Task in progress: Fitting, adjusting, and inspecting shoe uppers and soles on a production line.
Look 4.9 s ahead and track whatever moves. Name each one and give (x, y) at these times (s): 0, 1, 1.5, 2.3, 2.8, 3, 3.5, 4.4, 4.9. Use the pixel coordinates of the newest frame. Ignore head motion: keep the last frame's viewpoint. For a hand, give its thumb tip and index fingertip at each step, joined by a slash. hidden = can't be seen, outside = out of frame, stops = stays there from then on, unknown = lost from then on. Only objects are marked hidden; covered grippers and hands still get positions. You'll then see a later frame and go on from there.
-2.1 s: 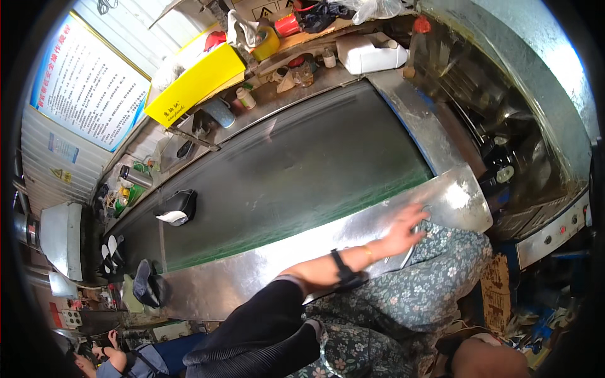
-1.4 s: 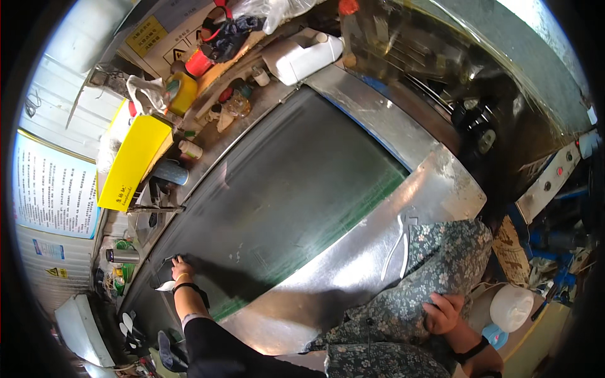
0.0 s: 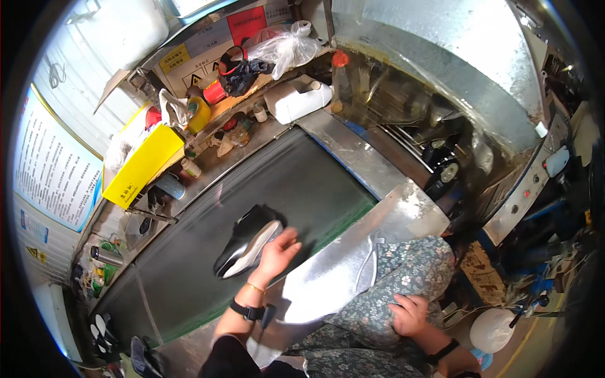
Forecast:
black shoe with white insole: (248, 242) hidden hidden outside outside outside outside outside outside
left hand: (289, 245)/(286, 234) (408, 354)/(416, 305) (421, 342)/(431, 327) (419, 310)/(425, 286) (425, 299)/(436, 278) (408, 299)/(400, 290) (388, 330)/(388, 299) (423, 326)/(434, 300) (385, 311)/(396, 282)
right hand: (396, 315)/(391, 307) (440, 337)/(433, 301) (415, 352)/(419, 319) (417, 320)/(422, 305) (429, 336)/(430, 311) (416, 335)/(432, 309) (404, 344)/(426, 317) (442, 322)/(432, 308) (377, 363)/(394, 331)

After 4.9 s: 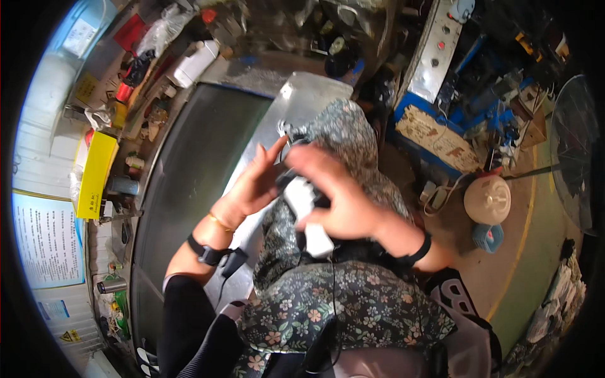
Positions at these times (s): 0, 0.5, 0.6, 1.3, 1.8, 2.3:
black shoe with white insole: (306, 203) (249, 208) (227, 160) (318, 46) stops
left hand: (275, 158)/(297, 142) (210, 182)/(218, 159) (201, 130)/(210, 106) (327, 78)/(326, 65) (346, 107)/(345, 92) (348, 110)/(348, 93)
right hand: (306, 223)/(288, 171) (321, 171)/(313, 167) (325, 170)/(316, 168) (370, 142)/(367, 136) (450, 106)/(452, 107) (457, 102)/(463, 101)

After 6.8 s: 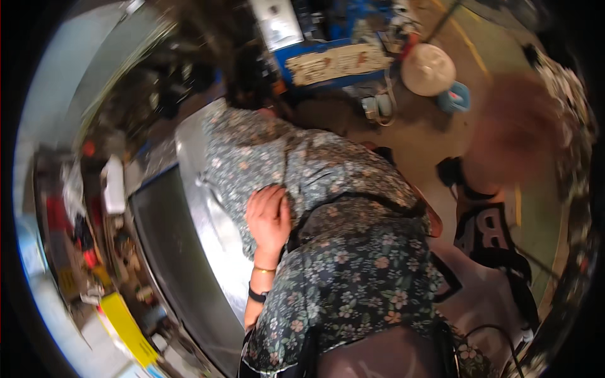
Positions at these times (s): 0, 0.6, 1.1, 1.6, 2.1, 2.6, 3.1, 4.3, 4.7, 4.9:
thin dark cord: hidden hidden hidden hidden hidden (393, 146) (386, 143) (373, 143) (383, 129) (369, 140)
left hand: (285, 197)/(284, 190) (294, 185)/(295, 177) (288, 165)/(290, 157) (291, 134)/(294, 117) (224, 158)/(224, 154) (228, 125)/(220, 128) (230, 124)/(218, 132) (233, 144)/(228, 139) (265, 141)/(266, 130) (357, 156)/(359, 148)
right hand: (459, 106)/(453, 87) (407, 206)/(415, 191) (409, 215)/(415, 208) (466, 191)/(464, 188) (396, 167)/(398, 166) (386, 166)/(387, 165) (386, 157)/(387, 154) (358, 159)/(360, 157) (386, 163)/(368, 150) (409, 175)/(378, 152)

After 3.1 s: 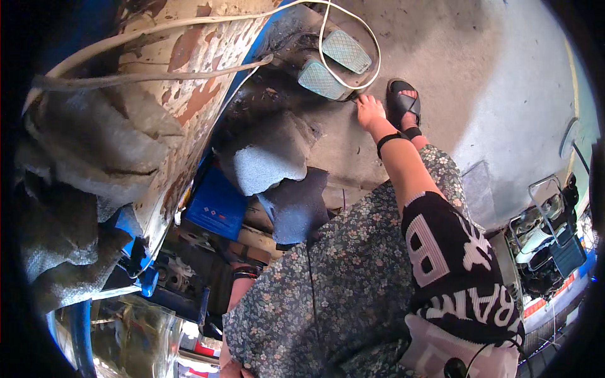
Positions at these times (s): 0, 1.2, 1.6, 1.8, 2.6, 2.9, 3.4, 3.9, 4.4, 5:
thin dark cord: (348, 99) (334, 155) (334, 357) outside outside outside outside outside (432, 323) outside
left hand: (243, 369)/(241, 365) (255, 364)/(248, 360) (264, 353)/(257, 351) (330, 358)/(326, 351) (300, 375)/(293, 372) (302, 375)/(297, 372) (282, 371)/(282, 370) outside (280, 364)/(293, 369) outside
right hand: (361, 111)/(358, 101) (334, 182)/(334, 165) (361, 339)/(336, 321) outside outside (317, 377)/(305, 370) outside outside unknown

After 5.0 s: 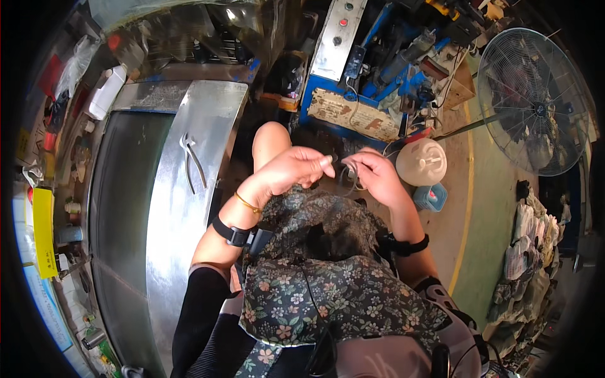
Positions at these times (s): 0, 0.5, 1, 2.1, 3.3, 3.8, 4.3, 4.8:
thin dark cord: (346, 178) (304, 125) (257, 153) (303, 147) (381, 156) (335, 163) (297, 169) (221, 191)
left hand: (332, 165)/(333, 175) (258, 117)/(262, 122) (251, 118)/(252, 120) (161, 147)/(162, 157) (369, 155)/(376, 144) (367, 153)/(370, 147) (287, 180)/(290, 174) (187, 214)/(199, 212)
right hand: (351, 166)/(345, 164) (376, 154)/(374, 154) (400, 210)/(402, 208) (419, 161)/(418, 162) (386, 166)/(384, 160) (370, 168)/(371, 160) (302, 157)/(302, 158) (258, 122)/(259, 128)

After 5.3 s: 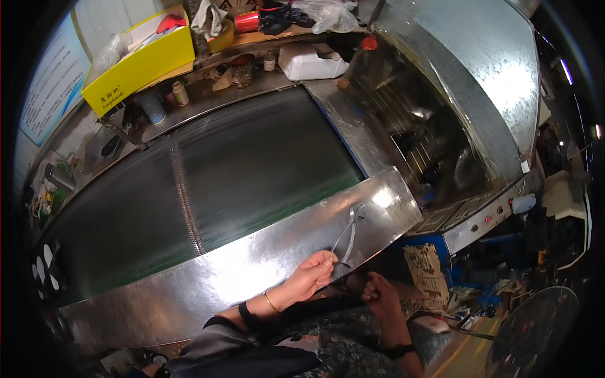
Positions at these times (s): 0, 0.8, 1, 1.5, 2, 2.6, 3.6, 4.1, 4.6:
thin dark cord: (344, 266) (323, 166) (315, 158) (314, 167) (311, 171) (356, 203) (427, 297) (431, 302) (420, 301)
small metal snips: hidden hidden hidden hidden outside (381, 239) (442, 315) (442, 320) (437, 319)
left hand: (327, 256)/(334, 263) (317, 165)/(323, 168) (309, 157)/(316, 161) (307, 164)/(312, 168) (308, 168)/(313, 172) (348, 196)/(353, 202) (425, 298)/(428, 292) (427, 308)/(431, 301) (417, 305)/(420, 300)
right hand: (378, 277)/(372, 274) (311, 64)/(310, 60) (283, 23)/(282, 18) (269, 16)/(269, 17) outside (376, 243)/(375, 231) (435, 326)/(453, 304) (435, 330)/(455, 308) (431, 326)/(452, 307)

